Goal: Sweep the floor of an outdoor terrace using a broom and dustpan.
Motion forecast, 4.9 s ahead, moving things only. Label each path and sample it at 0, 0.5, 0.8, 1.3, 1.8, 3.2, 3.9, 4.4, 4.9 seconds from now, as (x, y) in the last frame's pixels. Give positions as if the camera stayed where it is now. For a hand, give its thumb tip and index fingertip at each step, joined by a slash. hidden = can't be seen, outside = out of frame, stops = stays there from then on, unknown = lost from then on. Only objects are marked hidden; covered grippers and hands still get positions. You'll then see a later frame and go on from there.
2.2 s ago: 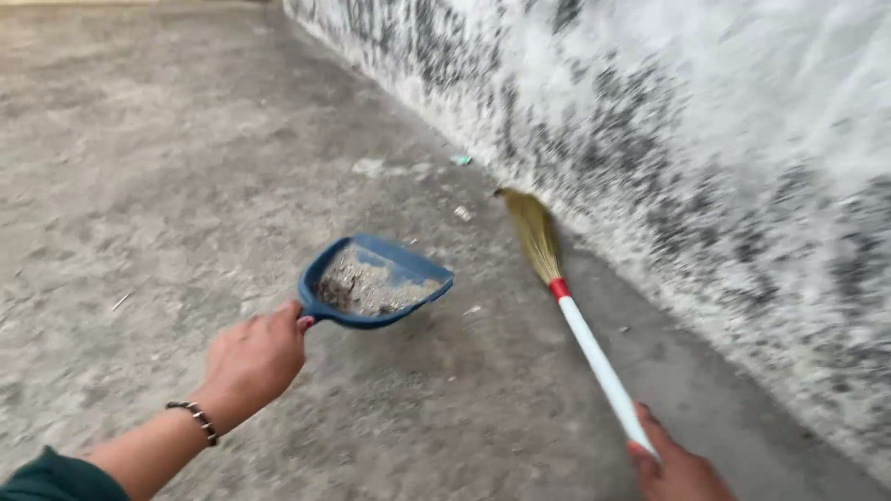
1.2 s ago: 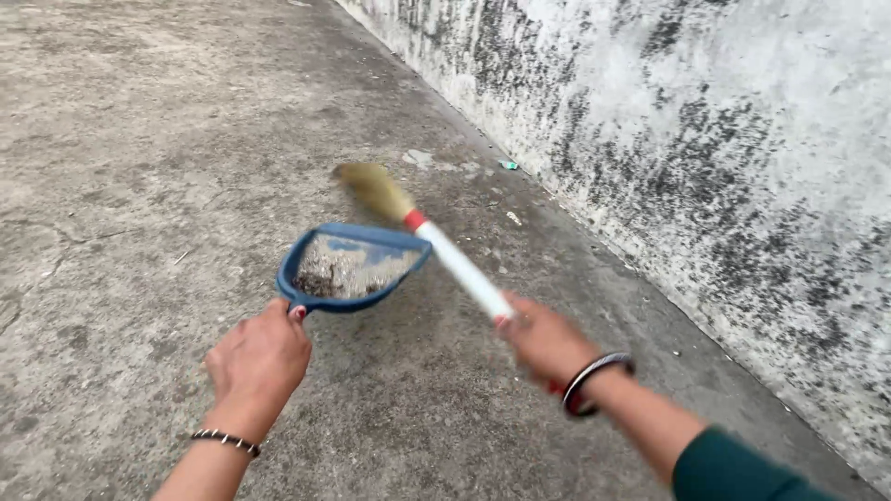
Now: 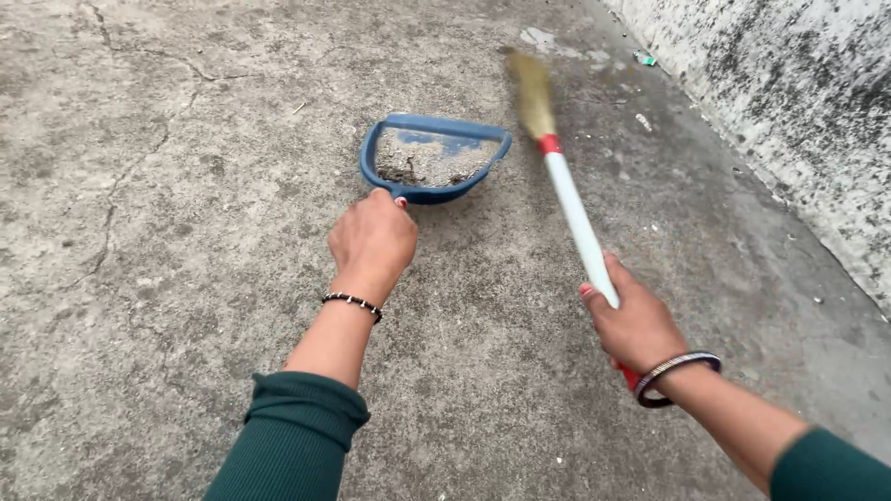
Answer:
blue plastic dustpan: (432, 159) (415, 165) (417, 181) (412, 174) (350, 157) (402, 165) (435, 196) (381, 351) (422, 254)
grass broom with white and red handle: (554, 161) (633, 185) (529, 145) (483, 197) hidden (674, 163) (610, 154) (776, 215) (570, 140)
left hand: (398, 201)/(387, 216) (388, 207)/(376, 220) (383, 225)/(371, 237) (376, 224)/(364, 232) (316, 214)/(307, 226) (352, 217)/(341, 230) (379, 278)/(361, 273) outside/(286, 499) unknown
right hand: (591, 283)/(614, 250) (616, 290)/(625, 286) (583, 290)/(589, 261) (505, 336)/(526, 308) unknown

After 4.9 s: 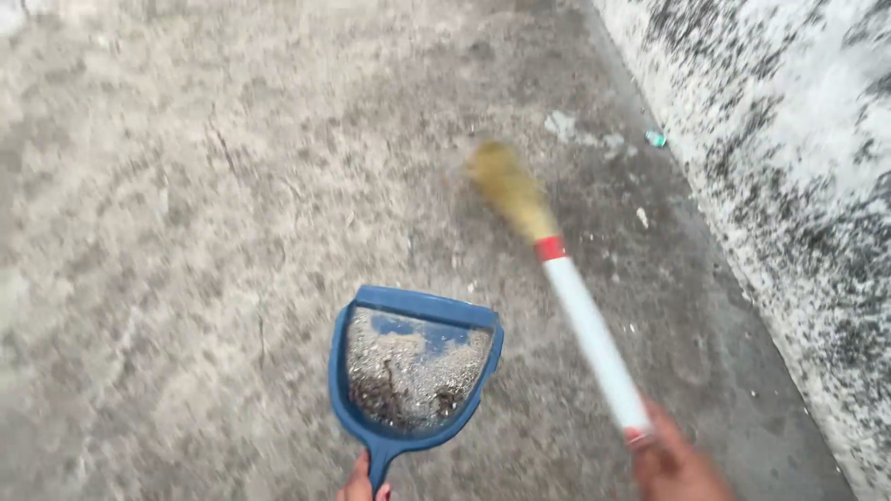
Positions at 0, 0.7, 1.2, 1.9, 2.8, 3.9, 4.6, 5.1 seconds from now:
blue plastic dustpan: (453, 353) (495, 263) (543, 97) (496, 104) (455, 96) (497, 62) (498, 50) (463, 45)
grass broom with white and red handle: (560, 270) (571, 215) (595, 171) (570, 110) (514, 74) (618, 65) (616, 26) (533, 18)
small green and white wrapper: (656, 139) (656, 139) (587, 95) hidden (416, 77) stops
right hand: (650, 424)/(641, 408) (630, 332)/(629, 316) (646, 247)/(639, 242) (606, 177)/(608, 176) (561, 152)/(570, 132) (618, 117)/(620, 128) (618, 67)/(616, 81) (566, 73)/(569, 75)

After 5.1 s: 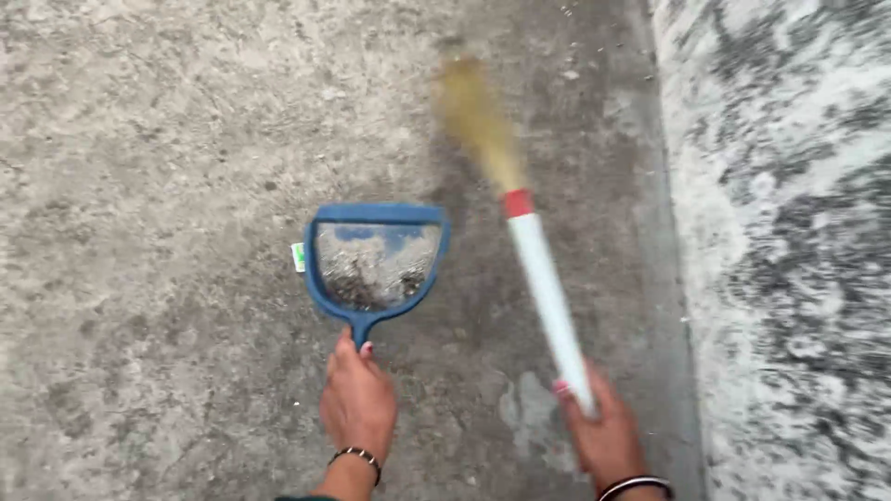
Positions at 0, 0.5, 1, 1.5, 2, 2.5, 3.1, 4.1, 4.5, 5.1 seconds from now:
blue plastic dustpan: (374, 260) (366, 199) (390, 158) (365, 157) (398, 97) (319, 89) (422, 96) (429, 104) (411, 107) (383, 84)
grass broom with white and red handle: (525, 225) (451, 175) (610, 155) (464, 128) (598, 96) (388, 72) (565, 78) (528, 41) (512, 87) (463, 77)
left hand: (361, 344)/(342, 329) (351, 279)/(333, 265) (365, 224)/(347, 213) (376, 208)/(363, 208) (379, 131)/(371, 137) (311, 120)/(303, 138) (405, 134)/(395, 139) (415, 144)/(409, 149) (403, 148)/(397, 152) (358, 133)/(351, 134)
right hand: (549, 381)/(560, 360) (487, 290)/(492, 290) (574, 229)/(574, 241) (492, 225)/(502, 204) (558, 144)/(563, 149) (447, 134)/(448, 113) (546, 134)/(555, 137) (535, 116)/(538, 116) (483, 146)/(486, 156) (484, 127)/(499, 151)

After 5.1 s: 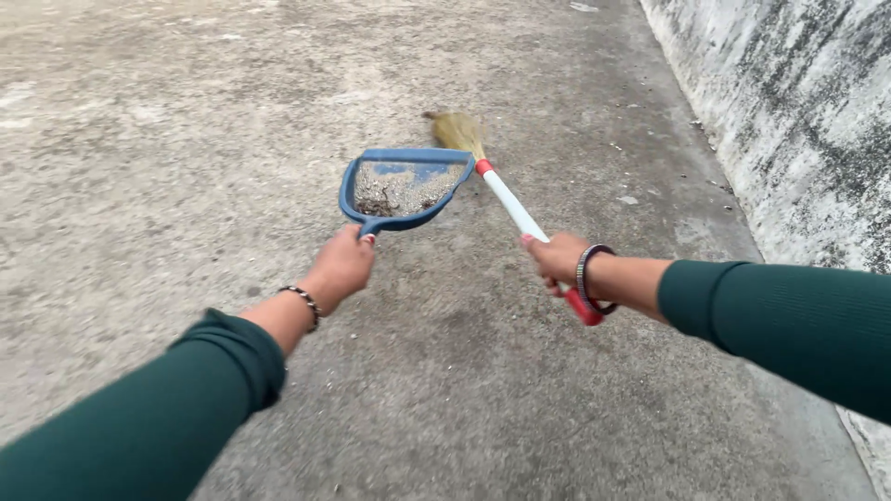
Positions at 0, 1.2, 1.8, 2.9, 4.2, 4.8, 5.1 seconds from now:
blue plastic dustpan: (404, 188) (333, 153) (355, 144) (366, 161) (440, 193) (447, 171) (391, 147)
grass broom with white and red handle: (496, 182) (469, 234) (483, 214) (460, 277) (618, 168) (538, 179) (610, 195)
left hand: (367, 237)/(362, 240) (294, 202)/(299, 214) (315, 196)/(321, 205) (333, 210)/(338, 221) (400, 238)/(398, 241) (408, 212)/(405, 214) (366, 191)/(356, 198)
right hand: (521, 239)/(540, 270) (569, 263)/(606, 280) (571, 227)/(615, 231) (558, 281)/(591, 290) (611, 221)/(609, 241) (561, 225)/(562, 233) (563, 234)/(567, 236)

